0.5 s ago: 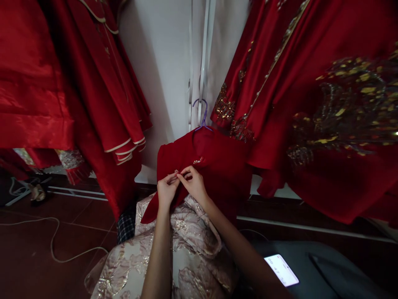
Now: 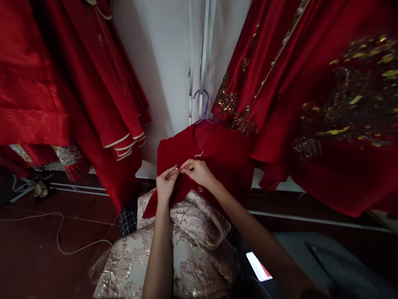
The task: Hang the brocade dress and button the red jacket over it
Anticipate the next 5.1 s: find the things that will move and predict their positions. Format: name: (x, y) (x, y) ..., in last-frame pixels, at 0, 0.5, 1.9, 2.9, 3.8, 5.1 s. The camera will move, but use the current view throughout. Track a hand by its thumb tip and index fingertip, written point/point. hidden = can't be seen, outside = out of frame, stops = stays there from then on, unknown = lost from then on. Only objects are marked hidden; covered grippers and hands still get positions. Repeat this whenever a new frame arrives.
left hand: (179, 172)/(177, 166) (179, 172)/(177, 166) (179, 172)/(177, 169) (177, 198)/(173, 188) (185, 195)/(185, 189) (183, 191)/(183, 192)
right hand: (184, 170)/(181, 169) (184, 169)/(180, 168) (183, 169)/(181, 167) (209, 188)/(207, 188) (210, 199)/(206, 194) (187, 191)/(186, 187)

